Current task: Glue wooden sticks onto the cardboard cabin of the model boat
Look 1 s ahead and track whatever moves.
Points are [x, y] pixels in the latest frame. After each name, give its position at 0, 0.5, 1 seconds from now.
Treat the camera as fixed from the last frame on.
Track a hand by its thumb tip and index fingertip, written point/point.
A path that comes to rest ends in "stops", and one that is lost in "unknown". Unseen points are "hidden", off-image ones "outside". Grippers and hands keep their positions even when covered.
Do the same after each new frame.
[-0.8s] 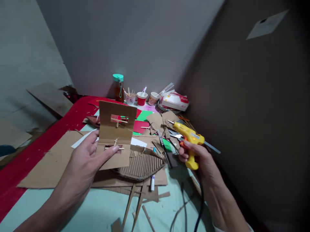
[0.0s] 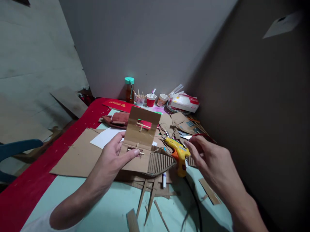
folded cardboard cabin with stick windows: [139, 140] [144, 145] [146, 154]
left hand: [144, 145]/[136, 134] [148, 150]/[140, 138] [145, 151]/[138, 135]
right hand: [184, 143]/[186, 150] [175, 140]/[166, 131] [166, 161]/[159, 158]

